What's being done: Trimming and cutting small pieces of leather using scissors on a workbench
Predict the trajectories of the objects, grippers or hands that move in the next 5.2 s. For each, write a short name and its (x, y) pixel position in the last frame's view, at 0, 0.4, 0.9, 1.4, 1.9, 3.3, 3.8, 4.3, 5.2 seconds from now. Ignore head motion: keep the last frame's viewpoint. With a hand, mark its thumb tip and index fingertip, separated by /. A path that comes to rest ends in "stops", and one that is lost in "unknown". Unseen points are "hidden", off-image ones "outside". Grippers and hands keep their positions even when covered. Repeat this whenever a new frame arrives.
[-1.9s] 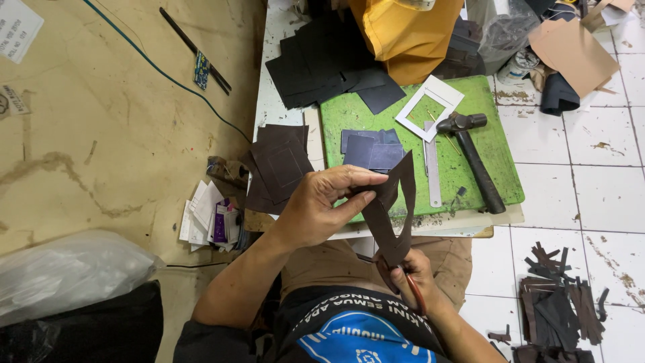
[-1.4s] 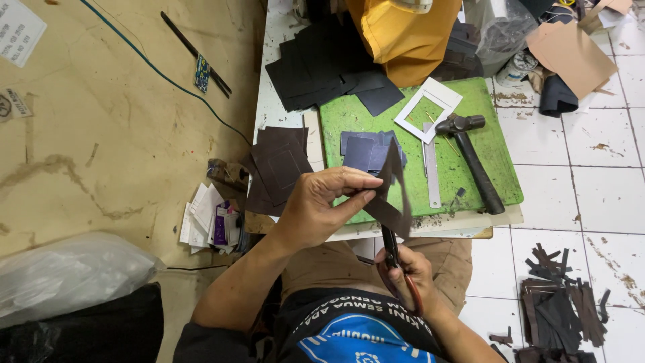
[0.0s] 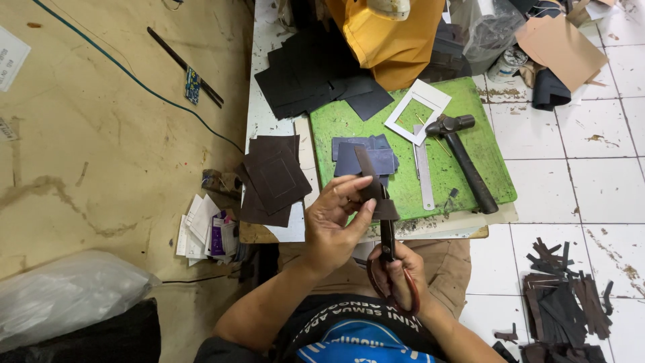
red-handled scissors: (389, 254) (385, 253) (386, 262) (388, 268) (387, 266) (385, 259) (385, 255) (389, 246) (386, 254)
dark brown leather piece with window: (375, 189) (368, 196) (372, 200) (375, 204) (373, 204) (382, 197) (382, 195) (377, 193) (375, 198)
left hand: (373, 206)/(371, 180) (357, 192)/(370, 179) (357, 193)/(369, 181) (358, 204)/(368, 186) (357, 205)/(366, 187) (370, 209)/(369, 189) (373, 210)/(368, 189) (369, 203)/(363, 184) (370, 204)/(366, 187)

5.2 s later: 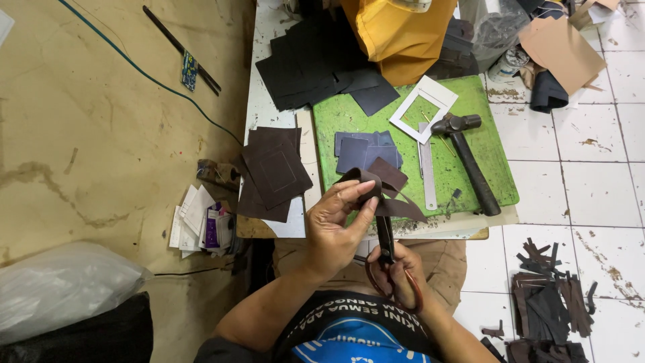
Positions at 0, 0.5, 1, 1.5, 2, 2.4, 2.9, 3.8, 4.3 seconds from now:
red-handled scissors: (388, 254) (392, 255) (392, 256) (388, 253) (387, 254) (393, 251) (410, 189) (414, 191) (410, 185)
dark brown leather piece with window: (379, 196) (380, 196) (382, 196) (385, 194) (378, 193) (283, 121) (274, 157) stops
small brown leather rectangle: (389, 174) (389, 174) (389, 174) (389, 174) (389, 174) (389, 174) (389, 174) (358, 155) (322, 169)
left hand: (375, 203)/(373, 185) (376, 205)/(375, 185) (377, 206)/(376, 185) (379, 206)/(375, 185) (373, 202)/(369, 182) (266, 144)/(253, 124) (371, 180)/(354, 153) (350, 153)/(357, 142) (357, 194)/(353, 175)
right hand: (397, 266)/(370, 259) (397, 266)/(372, 259) (395, 264)/(373, 259) (386, 261)/(370, 258) (394, 264)/(368, 258) (402, 256)/(378, 253) (419, 190)/(392, 190) (420, 183)/(396, 185) (410, 173)/(391, 179)

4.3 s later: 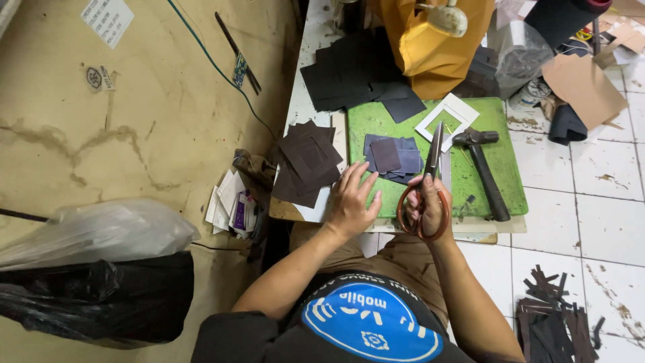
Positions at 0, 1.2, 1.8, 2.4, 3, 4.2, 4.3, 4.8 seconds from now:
red-handled scissors: (429, 184) (394, 162) (378, 194) (378, 194) (378, 194) (416, 164) (423, 165) (434, 159)
dark brown leather piece with window: (309, 153) (309, 153) (309, 153) (309, 153) (309, 153) (313, 149) (312, 149) (348, 81)
left hand: (379, 192)/(377, 174) (382, 198)/(387, 173) (377, 238)/(374, 198) (365, 304)/(368, 267) (399, 210)/(400, 173) (305, 148)/(286, 131) (303, 147)/(285, 132) (344, 78)/(337, 57)
right hand: (430, 176)/(412, 180) (395, 196)/(397, 176) (373, 260)/(374, 260) (370, 266)/(372, 266) (375, 269)/(377, 273) (406, 190)/(419, 166) (407, 188)/(418, 166) (416, 181)/(423, 161)

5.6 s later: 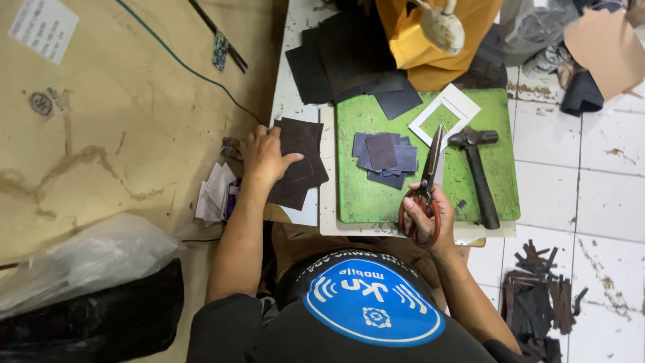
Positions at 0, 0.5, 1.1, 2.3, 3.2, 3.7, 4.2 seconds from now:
red-handled scissors: (424, 190) (440, 195) (446, 193) (424, 262) (422, 259) (421, 247) (422, 249)
dark brown leather piece with slits: (299, 151) (303, 160) (395, 203) (422, 191) (432, 189) (422, 172) (419, 167)
left hand: (299, 158)/(278, 132) (295, 157)/(278, 142) (396, 171)/(396, 172) (399, 180)/(413, 172) (406, 179)/(419, 168) (407, 185)/(422, 165) (407, 178)/(418, 162)
right hand: (406, 200)/(410, 184) (416, 203)/(421, 191) (405, 220)/(424, 176) (417, 265)/(389, 244) (415, 261)/(391, 243) (414, 255)/(393, 240) (423, 264)/(391, 243)

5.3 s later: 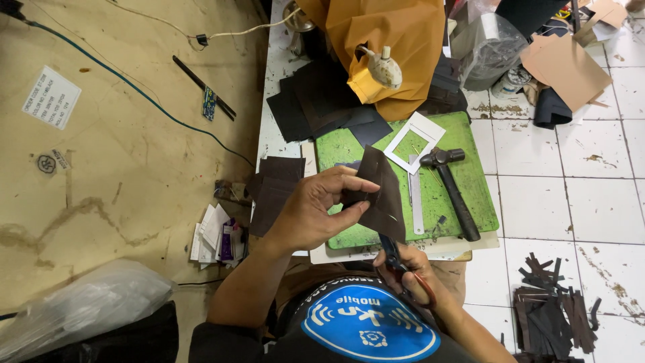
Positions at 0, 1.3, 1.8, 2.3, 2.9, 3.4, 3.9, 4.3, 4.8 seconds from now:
red-handled scissors: (397, 265) (389, 255) (393, 257) (394, 266) (392, 259) (391, 252) (394, 257) stops
dark brown leather piece with slits: (380, 194) (374, 184) (377, 183) (377, 187) (380, 189) (378, 187) (378, 207) stops
left hand: (370, 207)/(377, 190) (378, 205)/(377, 185) (375, 203)/(375, 182) (374, 205)/(379, 184) (382, 206)/(385, 187) (383, 206)/(380, 184) (374, 190)/(383, 170) (363, 185)/(374, 173) (368, 194)/(381, 180)
right hand: (406, 276)/(375, 267) (391, 267)/(371, 258) (402, 270)/(374, 259) (407, 279)/(374, 270) (401, 270)/(371, 258) (395, 263)/(371, 254) (395, 257)/(370, 250) (392, 262)/(381, 261) (393, 267)/(372, 258)

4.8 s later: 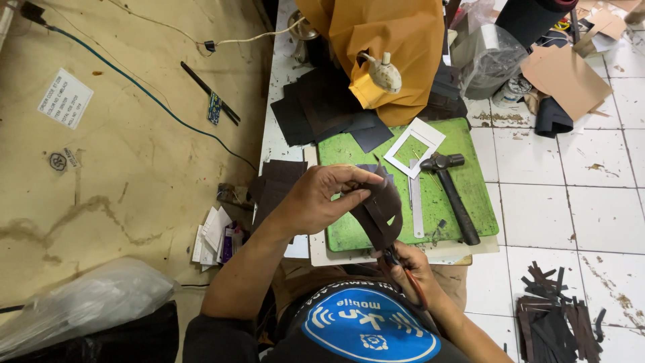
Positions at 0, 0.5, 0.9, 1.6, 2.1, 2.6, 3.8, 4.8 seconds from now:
red-handled scissors: (396, 262) (397, 266) (395, 266) (396, 265) (393, 258) (392, 254) (402, 250) (381, 265)
dark brown leather piece with slits: (380, 207) (382, 207) (386, 207) (386, 209) (393, 203) (394, 198) (391, 200) (386, 173)
left hand: (369, 195)/(382, 181) (371, 199)/(382, 185) (375, 203)/(383, 189) (374, 207)/(381, 192) (382, 207)/(384, 187) (385, 209)/(381, 187) (371, 209)/(382, 176) (379, 171)/(388, 158)
right hand: (394, 267)/(372, 259) (394, 272)/(375, 265) (397, 273)/(371, 263) (399, 275)/(373, 262) (401, 268)/(374, 261) (395, 267)/(374, 258) (405, 238)/(379, 240) (374, 274)/(374, 278)

